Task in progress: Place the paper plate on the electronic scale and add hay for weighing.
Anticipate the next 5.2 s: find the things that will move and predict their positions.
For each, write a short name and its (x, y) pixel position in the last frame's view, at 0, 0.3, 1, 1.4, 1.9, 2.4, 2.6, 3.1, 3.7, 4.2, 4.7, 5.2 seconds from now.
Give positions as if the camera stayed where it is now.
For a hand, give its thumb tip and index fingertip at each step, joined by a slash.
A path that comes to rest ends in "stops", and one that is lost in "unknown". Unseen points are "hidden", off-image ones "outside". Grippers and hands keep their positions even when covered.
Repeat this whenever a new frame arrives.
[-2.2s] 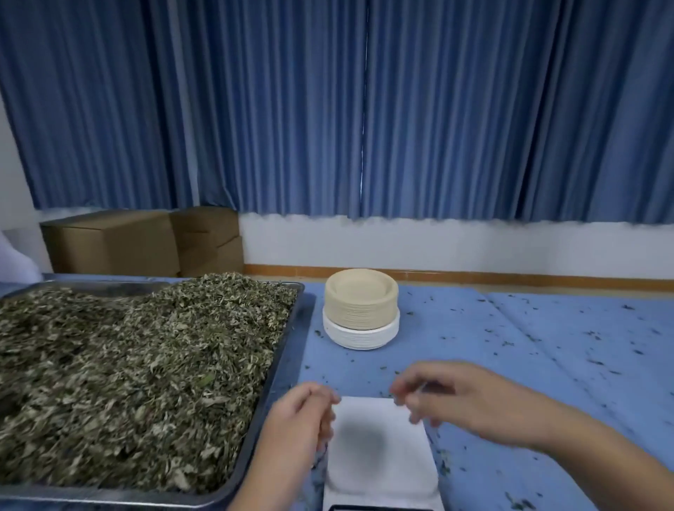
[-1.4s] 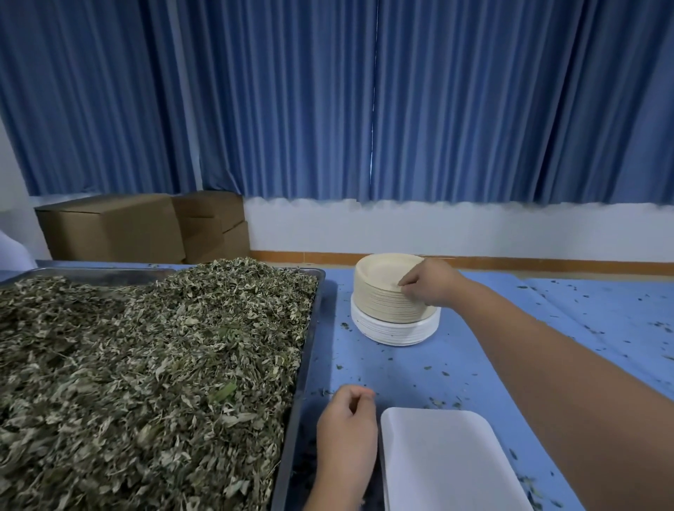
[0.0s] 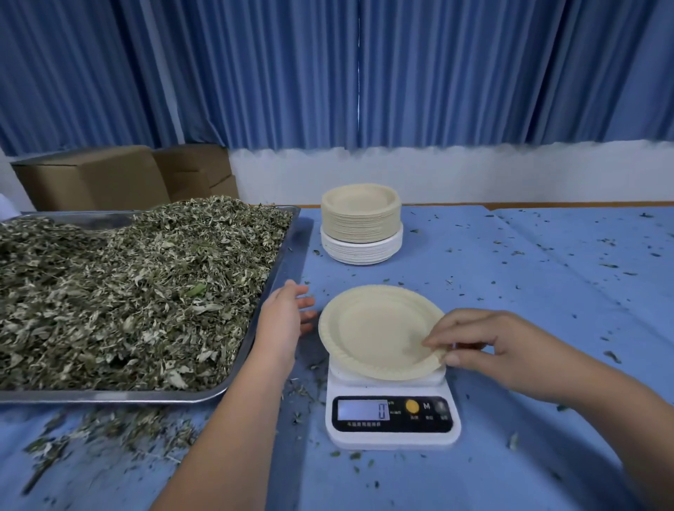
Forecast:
left hand: (291, 280)/(308, 287) (294, 278)/(314, 287) (301, 281)/(316, 289) (301, 282)/(316, 291) (310, 283)/(319, 289) (252, 305)/(245, 304) (246, 328)/(230, 325) (259, 336)/(232, 332) (260, 347)/(230, 340) (255, 335)/(230, 341) (225, 303)/(217, 311) (227, 292)/(224, 298)
right hand: (442, 356)/(421, 347) (464, 313)/(453, 315) (454, 409)/(480, 436) (441, 409)/(468, 434) (459, 381)/(485, 408) (468, 336)/(462, 343) (468, 341)/(451, 346) (477, 342)/(458, 352) (472, 310)/(454, 315) (466, 313)/(448, 316) (461, 313)/(444, 318) (460, 315)/(441, 321)

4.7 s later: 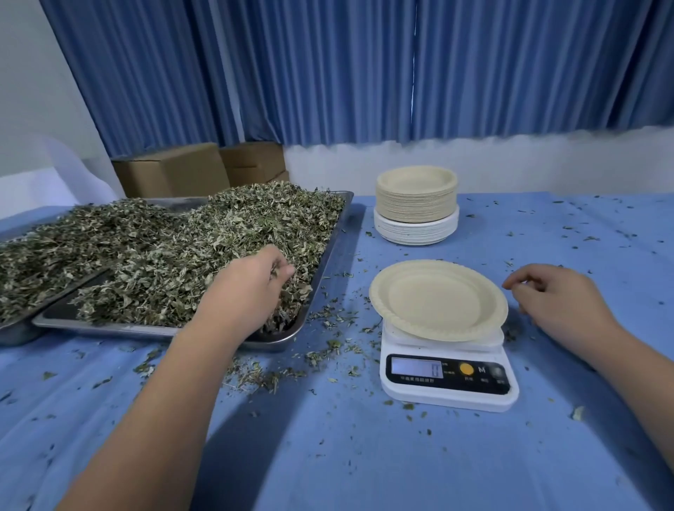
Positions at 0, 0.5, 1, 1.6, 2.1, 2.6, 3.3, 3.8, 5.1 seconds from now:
handful of dried hay leaves: (280, 280) (275, 270) (406, 252) (431, 292) stops
handful of dried hay leaves: hidden hidden hidden hidden hidden hidden hidden (288, 295) (418, 259)
left hand: (290, 264)/(283, 271) (293, 252)/(289, 258) (420, 199)/(415, 213) (452, 239)/(452, 238) (340, 260)/(344, 265) (324, 285)/(295, 282) (316, 302)/(293, 308) (305, 287)/(295, 306) (430, 211)/(437, 234)

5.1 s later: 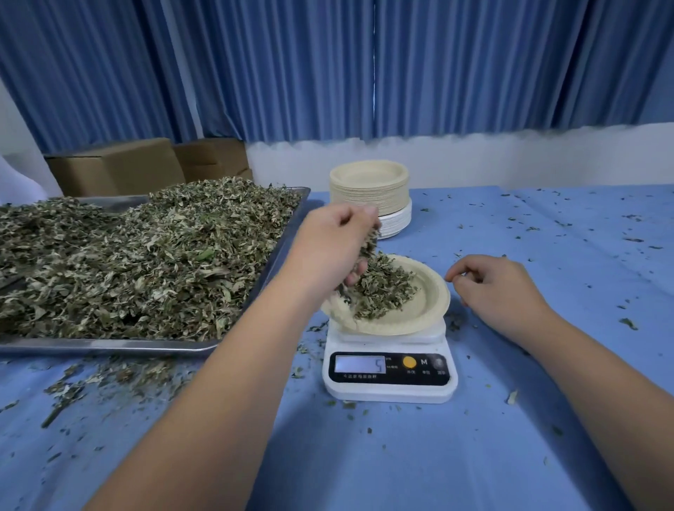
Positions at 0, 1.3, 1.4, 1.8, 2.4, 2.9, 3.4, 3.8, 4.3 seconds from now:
beige paper plate: (383, 295) (383, 295) (383, 295) (383, 295) (385, 295) (413, 281) (440, 206) (469, 170) (461, 164)
handful of dried hay leaves: (383, 287) (383, 287) (383, 287) (383, 287) (383, 287) (401, 269) (431, 195) (463, 162) (459, 161)
handful of dried hay leaves: (363, 253) (410, 292) (410, 292) (410, 292) (410, 292) (440, 280) (465, 208) (486, 173) (473, 167)
left hand: (369, 202)/(378, 226) (320, 252)/(326, 255) (321, 253)/(326, 253) (321, 256)/(318, 264) (317, 280)/(324, 298) (345, 268)/(358, 271) (383, 198)/(400, 192) (427, 178)/(443, 174) (436, 156)/(432, 162)
right hand: (464, 279)/(446, 284) (469, 276)/(451, 279) (469, 275)/(450, 278) (462, 270)/(450, 277) (438, 276)/(439, 292) (465, 254)/(466, 271) (496, 210)/(480, 210) (512, 178)/(507, 172) (486, 177)/(485, 171)

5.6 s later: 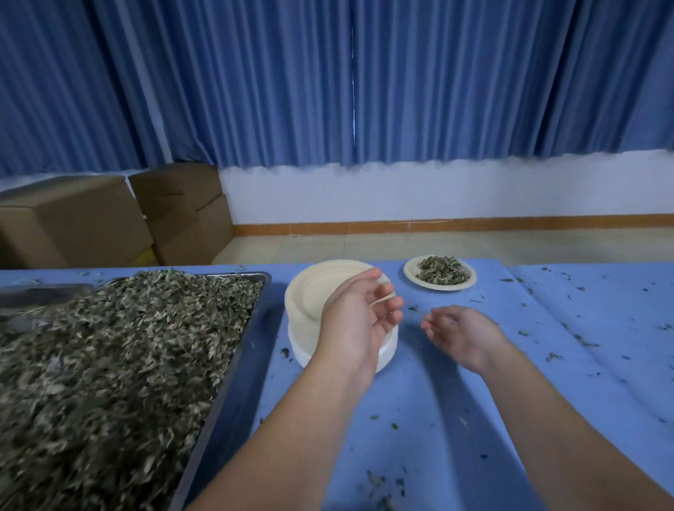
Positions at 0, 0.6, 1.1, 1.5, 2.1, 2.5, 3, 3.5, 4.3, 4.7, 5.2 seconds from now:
beige paper plate: (324, 292) (324, 292) (324, 292) (324, 292) (327, 290) (306, 348) outside outside outside stops
left hand: (372, 285)/(385, 273) outside/(260, 503) outside/(277, 505) (252, 496)/(267, 482) (258, 485)/(269, 477) (252, 489)/(260, 492) (216, 510)/outside outside outside outside outside
right hand: (433, 312)/(428, 315) (500, 483)/(485, 487) (448, 451)/(435, 446) (343, 327)/(344, 303) (340, 310)/(335, 309) (331, 408)/(321, 401) outside outside outside outside outside

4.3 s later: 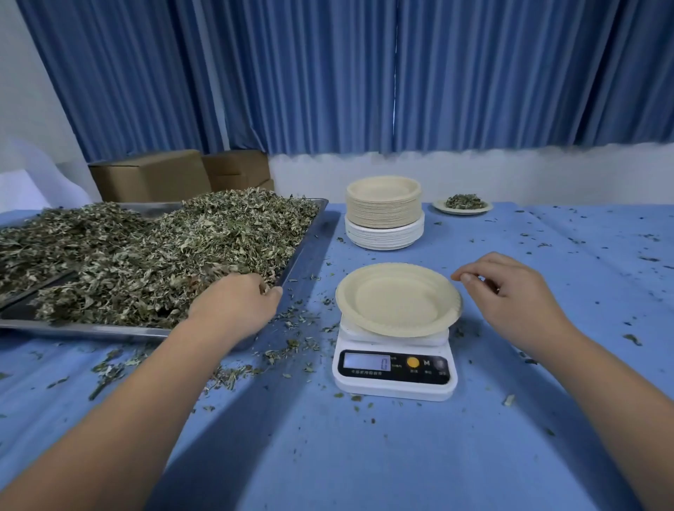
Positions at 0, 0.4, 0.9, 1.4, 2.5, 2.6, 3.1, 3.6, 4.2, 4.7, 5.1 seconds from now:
handful of dried hay leaves: hidden hidden hidden (242, 301) (314, 240) (348, 238) (394, 298) stops
left hand: (278, 284)/(260, 294) (273, 292)/(251, 304) (278, 312)/(254, 306) (256, 285)/(240, 279) (330, 200)/(308, 223) (362, 193)/(340, 217) (419, 257)/(399, 252) (329, 259)/(322, 260) (284, 286)/(253, 301) (285, 297)/(256, 311) (282, 302)/(253, 313)

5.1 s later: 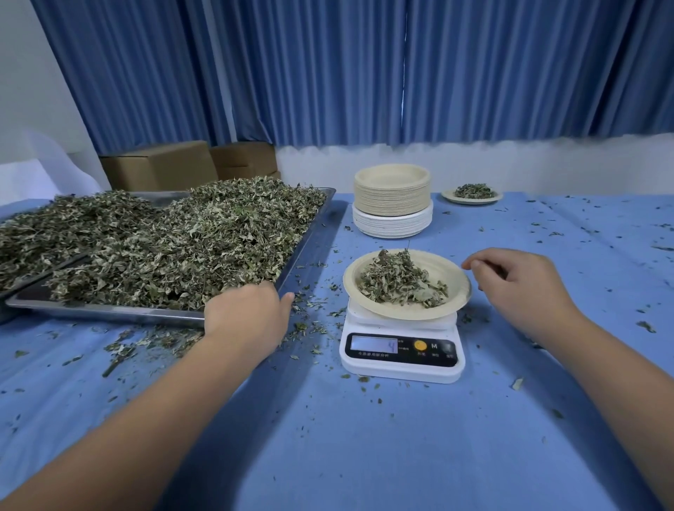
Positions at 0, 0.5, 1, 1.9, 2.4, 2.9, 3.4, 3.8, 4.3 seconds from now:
beige paper plate: (406, 284) (406, 284) (406, 284) (406, 284) (406, 284) (406, 284) (406, 284) (406, 286) (459, 257)
handful of dried hay leaves: (399, 279) (399, 279) (399, 279) (399, 279) (399, 279) (399, 279) (399, 279) (399, 279) (450, 250)
small pinch of dried hay leaves: hidden hidden (263, 266) (407, 224) (399, 275) (399, 275) (399, 275) (399, 275) (451, 244)
left hand: (289, 286)/(261, 296) (283, 275)/(257, 297) (276, 250)/(259, 271) (419, 192)/(401, 216) (431, 203)/(413, 239) (319, 245)/(325, 249) (340, 255)/(339, 255) (346, 261)/(350, 281) (341, 221)/(359, 233)
right hand: (477, 262)/(460, 271) (476, 263)/(460, 271) (478, 263)/(462, 271) (479, 259)/(463, 267) (479, 260)/(462, 267) (474, 260)/(459, 269) (478, 261)/(468, 266) (463, 276)/(455, 288) (511, 261)/(506, 265)

